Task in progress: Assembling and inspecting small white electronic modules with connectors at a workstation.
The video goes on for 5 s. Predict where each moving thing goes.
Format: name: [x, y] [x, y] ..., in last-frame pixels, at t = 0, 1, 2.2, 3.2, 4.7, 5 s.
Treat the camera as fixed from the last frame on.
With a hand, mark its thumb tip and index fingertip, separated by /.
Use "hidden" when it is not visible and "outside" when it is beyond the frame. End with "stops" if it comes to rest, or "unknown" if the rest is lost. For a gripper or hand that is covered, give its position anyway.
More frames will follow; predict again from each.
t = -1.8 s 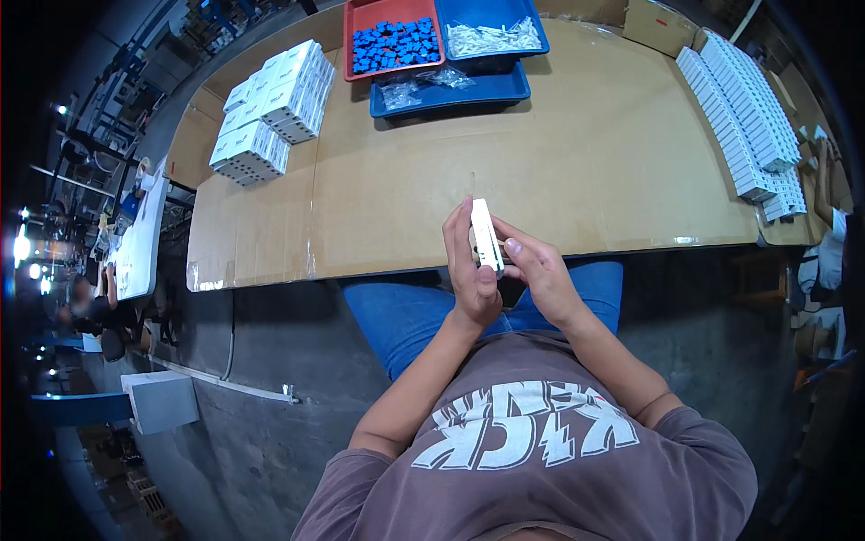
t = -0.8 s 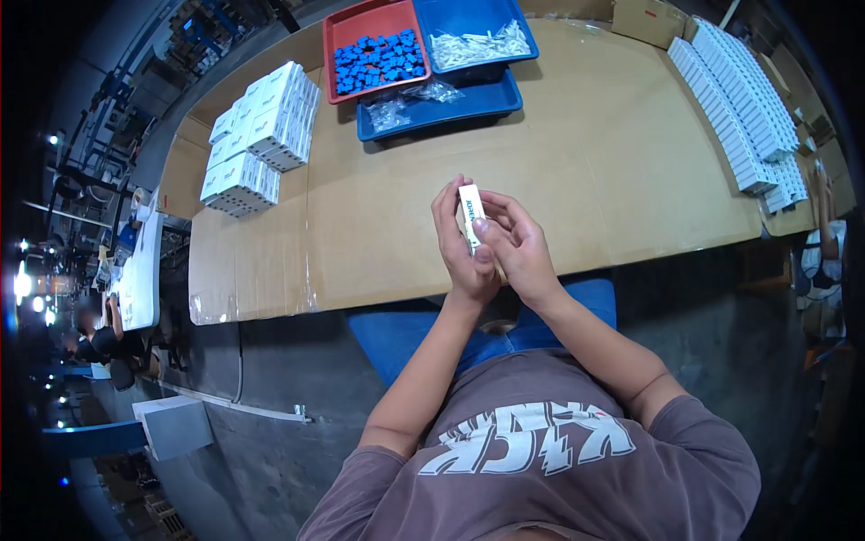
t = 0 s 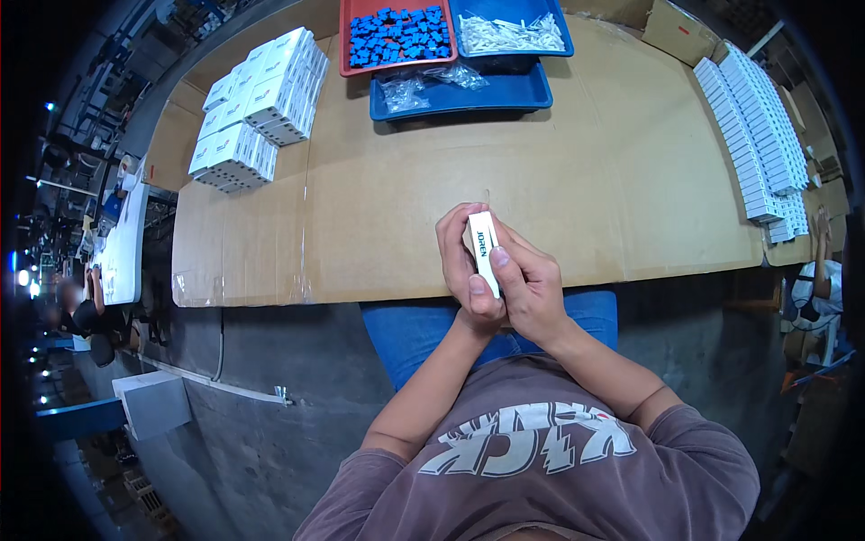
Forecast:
white square module base: [481, 252] [470, 232] [514, 238] [465, 233] [484, 238] [487, 233]
white square module cover: [491, 248] [491, 232] [529, 238] [482, 237] [498, 240] [500, 235]
left hand: [482, 277]/[469, 206] [488, 274]/[450, 181] [489, 232]/[519, 227] [471, 234]/[495, 236] [484, 229]/[480, 201] [477, 231]/[483, 202]
right hand: [492, 253]/[487, 214] [503, 256]/[490, 211] [543, 266]/[525, 210] [499, 262]/[494, 230] [496, 265]/[503, 225] [498, 269]/[507, 225]

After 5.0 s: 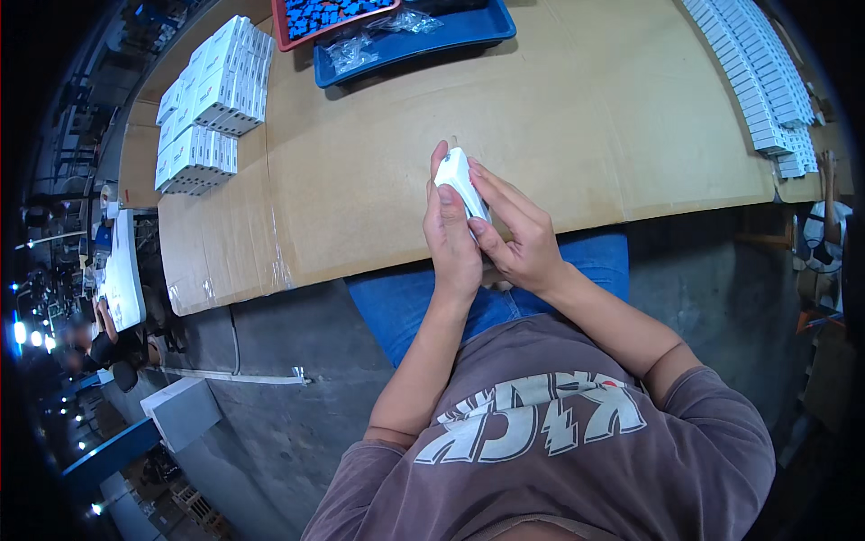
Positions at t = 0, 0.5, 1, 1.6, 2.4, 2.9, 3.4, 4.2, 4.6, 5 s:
white square module base: [453, 187] [450, 193] [453, 219] [452, 196] [440, 201] [449, 201] [453, 216] [432, 199] [473, 228] [481, 230]
white square module cover: [469, 187] [469, 194] [471, 219] [462, 198] [457, 204] [459, 198] [462, 212] [447, 190] [491, 223] [501, 220]
left hand: [437, 187]/[447, 152] [442, 196]/[445, 153] [432, 256]/[440, 168] [446, 216]/[429, 155] [418, 204]/[433, 165] [467, 225]/[427, 158] [453, 235]/[438, 174] [407, 199]/[436, 158] [443, 189]/[497, 182] [451, 192]/[502, 189]
right hand: [471, 225]/[475, 173] [476, 228]/[475, 176] [492, 185]/[452, 202] [482, 196]/[462, 180] [462, 235]/[462, 188] [460, 202]/[452, 176] [464, 214]/[452, 189] [480, 238]/[469, 169] [484, 259]/[466, 189] [496, 257]/[483, 184]

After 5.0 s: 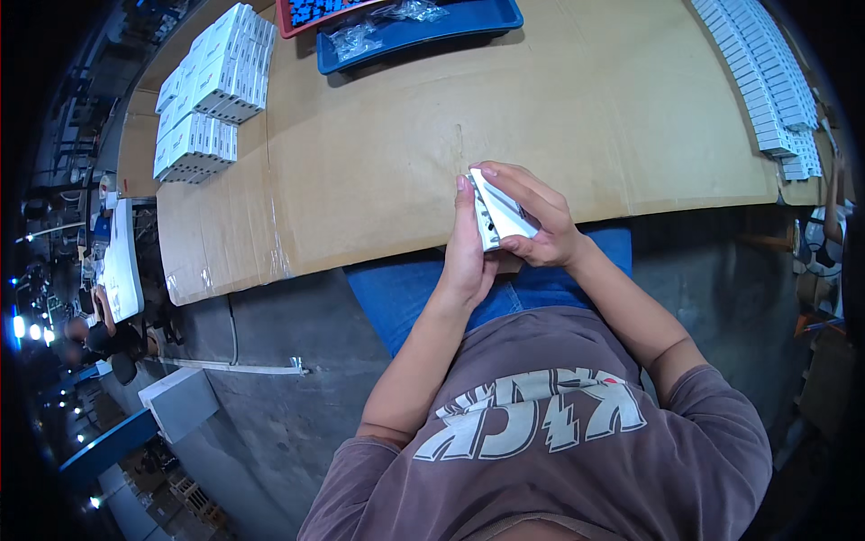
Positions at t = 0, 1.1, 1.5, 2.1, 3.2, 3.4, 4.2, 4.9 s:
white square module base: [485, 219] [411, 139] [405, 111] stops
white square module cover: [506, 210] [482, 131] [474, 104] stops
small clear plastic bag: hidden hidden hidden hidden [415, 93] [423, 90] [403, 117] [409, 116]
left hand: [454, 180]/[506, 179] [453, 201]/[437, 162] [448, 166]/[426, 133] [453, 171]/[428, 137] [391, 100]/[413, 105] [398, 97]/[415, 117] [368, 111]/[380, 118] [375, 109]/[386, 112]
right hand: [500, 246]/[487, 172] [489, 170]/[489, 147] [420, 80]/[419, 68] [368, 78]/[382, 58] [439, 83]/[429, 62] [453, 82]/[447, 71] [432, 107]/[426, 115] [431, 107]/[428, 111]

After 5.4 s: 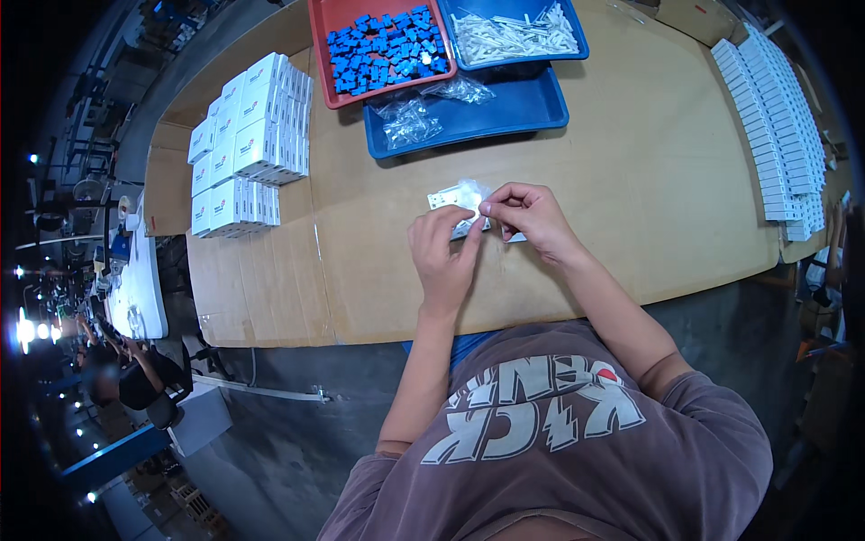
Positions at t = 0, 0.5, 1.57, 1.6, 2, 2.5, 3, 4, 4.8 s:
small clear plastic bag: [470, 200] [478, 204] [460, 204] [460, 205] [459, 210] [469, 236] [467, 234] [478, 262] [477, 275]
left hand: [479, 224]/[468, 216] [478, 221]/[474, 218] [448, 207]/[462, 212] [448, 207]/[462, 212] [446, 214]/[432, 205] [492, 249]/[467, 209] [484, 249]/[468, 211] [473, 232]/[500, 249] [454, 241]/[505, 258]
right hand: [487, 207]/[484, 209] [483, 206]/[480, 206] [488, 208]/[486, 195] [487, 204]/[487, 190] [481, 206]/[473, 199] [483, 218]/[478, 214] [487, 214]/[482, 215] [479, 236]/[460, 253] [549, 40]/[544, 37]

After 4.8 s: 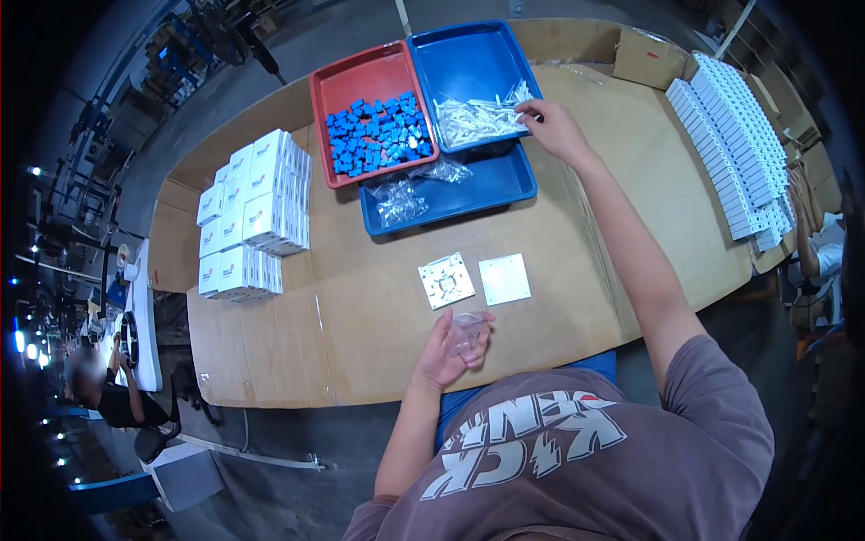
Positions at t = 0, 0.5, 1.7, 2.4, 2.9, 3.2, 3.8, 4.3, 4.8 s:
small clear plastic bag: [466, 335] [467, 345] [476, 337] [468, 316] [479, 302] [475, 301] [480, 301] [480, 324] [489, 332]
small white stick-shaped part: hidden hidden [509, 85] [530, 155] [478, 273] [474, 281] hidden hidden hidden
left hand: [445, 306]/[490, 319] [444, 316]/[492, 331] [460, 313]/[503, 321] [441, 295]/[483, 292] [452, 275]/[491, 275] [454, 275]/[487, 273] [469, 282]/[490, 273] [456, 299]/[501, 299] [474, 309]/[512, 316]
right hand: [519, 118]/[515, 115] [519, 103]/[515, 96] [506, 76]/[508, 80] [535, 152]/[529, 147] [488, 266]/[483, 264] [477, 272]/[472, 282] [469, 292]/[483, 297] [492, 146]/[486, 146] [456, 104]/[448, 101]

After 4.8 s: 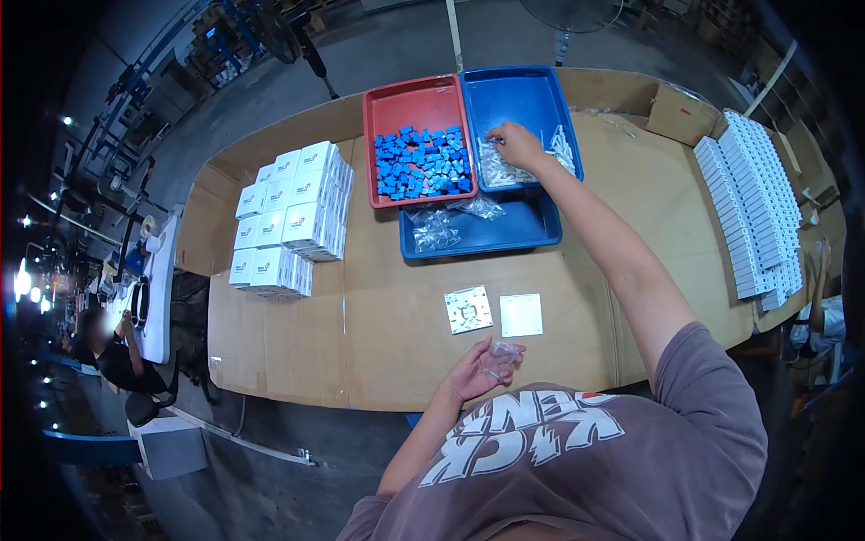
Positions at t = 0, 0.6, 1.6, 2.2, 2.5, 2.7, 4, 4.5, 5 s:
small metal screw: hidden [512, 137] [502, 344] hidden hidden hidden hidden hidden hidden
small metal screw: hidden hidden hidden hidden hidden hidden hidden [510, 111] [517, 275]
right hand: [497, 142]/[489, 138] [511, 141]/[511, 135] [510, 340]/[507, 336] [500, 354]/[512, 365] [497, 351]/[512, 364] [497, 361]/[510, 370] [491, 143]/[487, 141] [513, 119]/[511, 119] [523, 276]/[516, 266]

